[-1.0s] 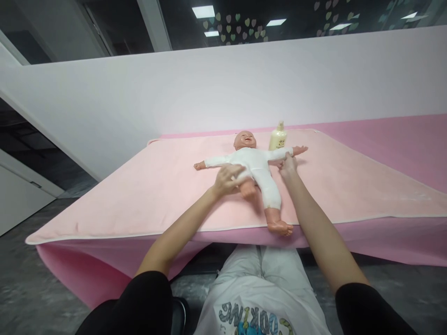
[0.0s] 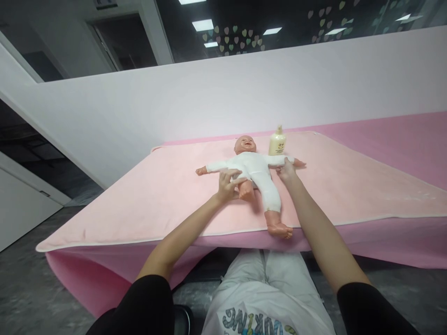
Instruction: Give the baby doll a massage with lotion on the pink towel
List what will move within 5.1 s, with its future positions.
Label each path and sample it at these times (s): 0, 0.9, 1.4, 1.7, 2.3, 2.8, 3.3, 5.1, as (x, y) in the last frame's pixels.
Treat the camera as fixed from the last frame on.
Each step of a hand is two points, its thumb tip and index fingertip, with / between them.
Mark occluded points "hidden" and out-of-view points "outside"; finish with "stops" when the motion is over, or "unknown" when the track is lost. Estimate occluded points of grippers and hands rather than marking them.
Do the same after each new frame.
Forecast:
left hand: (248, 194)/(244, 180) (250, 184)/(250, 172) (246, 182)/(246, 170) (234, 175)/(227, 160) (255, 209)/(257, 199) (234, 170)/(231, 155) (238, 175)/(235, 161) (242, 182)/(238, 170)

